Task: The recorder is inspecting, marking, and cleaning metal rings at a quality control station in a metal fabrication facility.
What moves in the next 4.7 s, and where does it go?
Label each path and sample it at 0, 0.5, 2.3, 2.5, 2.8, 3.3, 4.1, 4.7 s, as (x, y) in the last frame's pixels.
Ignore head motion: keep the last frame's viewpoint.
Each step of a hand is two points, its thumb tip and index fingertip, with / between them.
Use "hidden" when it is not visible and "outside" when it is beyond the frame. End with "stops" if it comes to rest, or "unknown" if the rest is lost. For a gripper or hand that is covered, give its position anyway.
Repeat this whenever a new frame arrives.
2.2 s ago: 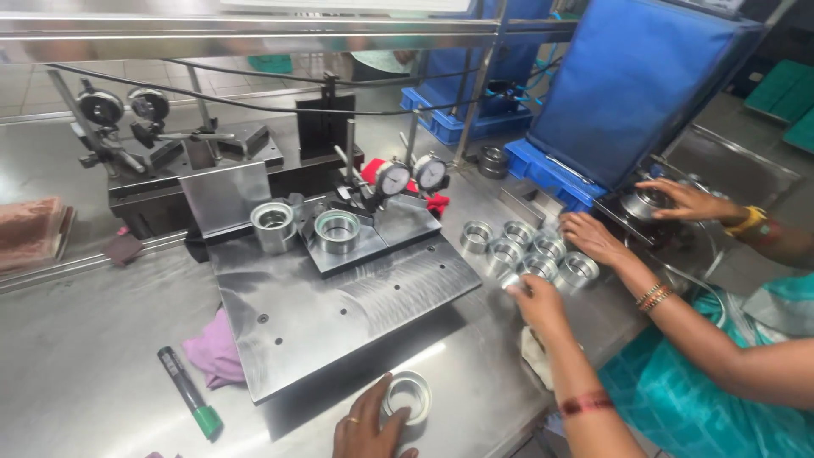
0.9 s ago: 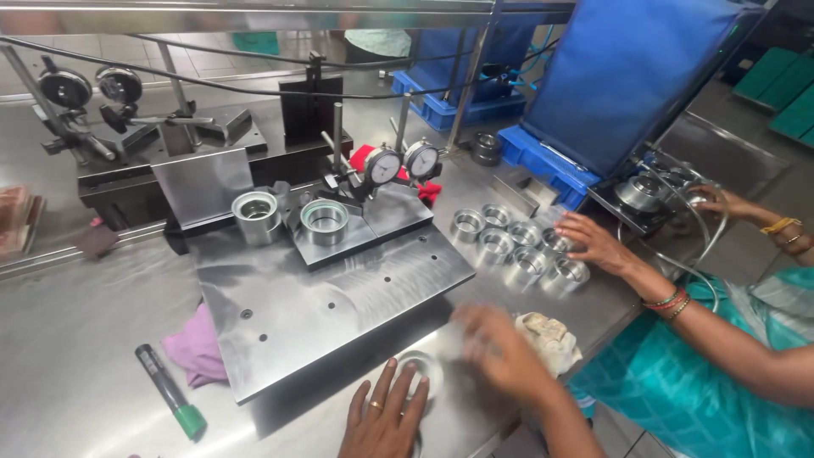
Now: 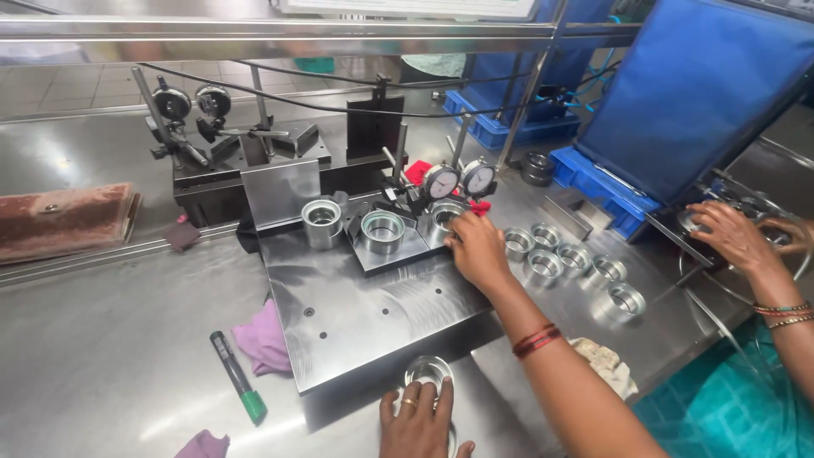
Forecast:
metal ring: (444, 221) (489, 316) hidden hidden hidden (442, 418) stops
metal ring: (619, 304) (619, 304) hidden hidden hidden (614, 308) (443, 235) (498, 322)
off-white rag: (603, 366) (603, 366) (333, 357) outside outside hidden hidden hidden
purple cloth: (203, 445) (203, 445) outside outside outside outside (184, 457) (184, 457)
left hand: (469, 446)/(441, 381) (479, 451)/(440, 375) outside outside outside unknown
right hand: (446, 243)/(448, 232) (493, 344)/(501, 333) (373, 344)/(361, 327) outside (184, 451)/(156, 433) (588, 325)/(605, 303) (452, 257)/(453, 247) (507, 348)/(518, 337)

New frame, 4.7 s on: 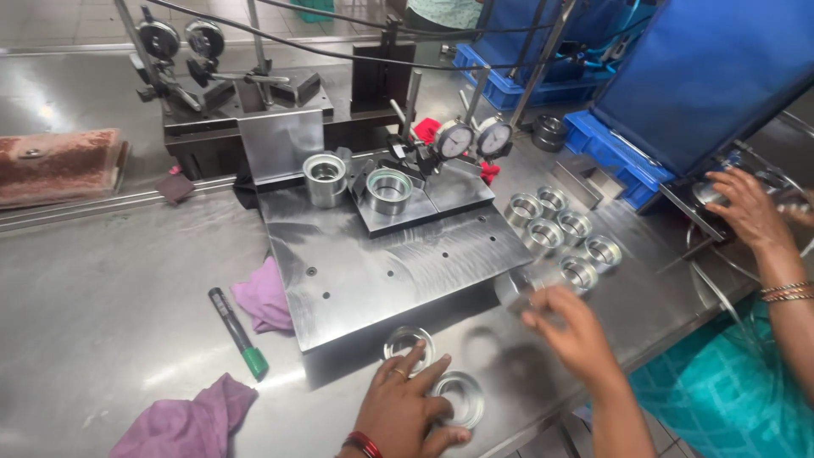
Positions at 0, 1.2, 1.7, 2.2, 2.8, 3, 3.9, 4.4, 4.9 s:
metal ring: (408, 350) (406, 349) (388, 358) (377, 357) stops
metal ring: (515, 289) (459, 356) (438, 345) (429, 347) stops
metal ring: (576, 276) (448, 182) (515, 306) (480, 366) stops
metal ring: (600, 254) (600, 254) (600, 254) (588, 258) (479, 212) (445, 177) (493, 328) stops
metal ring: (543, 238) (543, 238) (543, 238) (543, 238) (543, 238) (543, 238) (543, 234) (537, 209) (447, 172)
left hand: (468, 441)/(442, 414) (440, 412)/(445, 372) (436, 402)/(435, 364) (433, 406)/(472, 366) (448, 405)/(466, 371) (455, 385)/(459, 369) (433, 408)/(456, 377) (449, 397)/(453, 376) (447, 391)/(450, 374)
right hand: (520, 315)/(530, 304) (450, 205)/(449, 190) (521, 330)/(528, 320) (572, 268)/(591, 247) (478, 231)/(486, 215) (447, 198)/(448, 183) (550, 259)/(551, 243) (526, 231)/(535, 220) (446, 199)/(448, 184)

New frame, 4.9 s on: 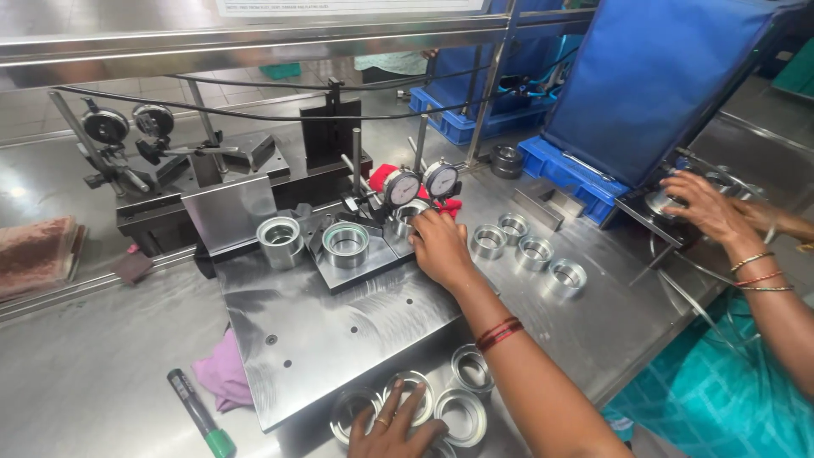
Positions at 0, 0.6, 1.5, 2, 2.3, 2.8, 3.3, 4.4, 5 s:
metal ring: (407, 221) (542, 359) (535, 368) (530, 374) (530, 374) (530, 374) (530, 374) (530, 374) (528, 381)
metal ring: (563, 279) (563, 279) (418, 219) (534, 283) (532, 330) (525, 330) (525, 330) (525, 330) (517, 336)
metal ring: (533, 253) (533, 253) (533, 253) (533, 253) (533, 253) (524, 249) (406, 221) (558, 338) hidden
metal ring: hidden hidden hidden hidden hidden hidden (555, 255) (529, 243) (405, 224)
left hand: (436, 443)/(438, 423) (429, 450)/(442, 420) (436, 441)/(440, 420) (428, 447)/(439, 419) (439, 444)/(440, 422) (443, 439)/(439, 426) (437, 435)/(436, 421) (437, 423)/(427, 425) (442, 432)/(436, 421)
right hand: (413, 243)/(414, 229) (551, 332)/(558, 336) (419, 242)/(417, 231) (515, 302)/(525, 293) (547, 303)/(547, 307) (509, 254)/(515, 246) (414, 235)/(411, 222) (524, 254)/(531, 246) (415, 239)/(417, 227)

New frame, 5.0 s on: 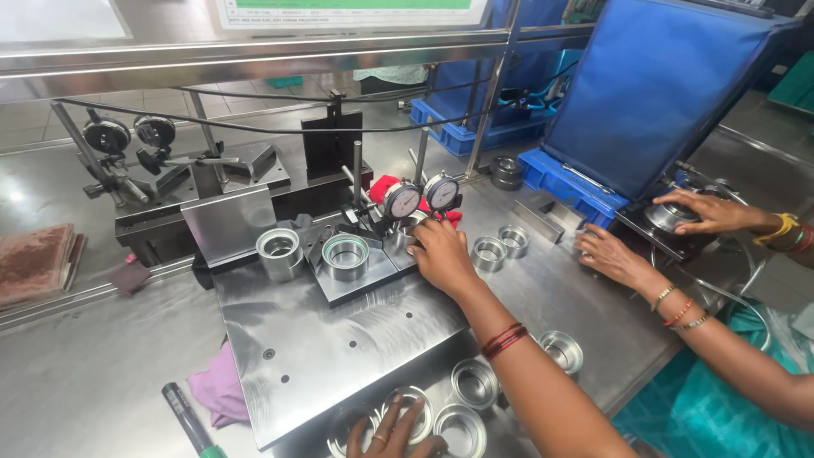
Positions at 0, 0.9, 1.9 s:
metal ring: (352, 434) (351, 439) outside
metal ring: (407, 415) (404, 422) outside
metal ring: (526, 400) (522, 410) outside
metal ring: (516, 353) (505, 362) outside
metal ring: (403, 238) (528, 339) outside
left hand: (439, 452)/(433, 440) outside/(438, 449) outside
right hand: (413, 253)/(415, 241) (508, 387)/(504, 360) outside

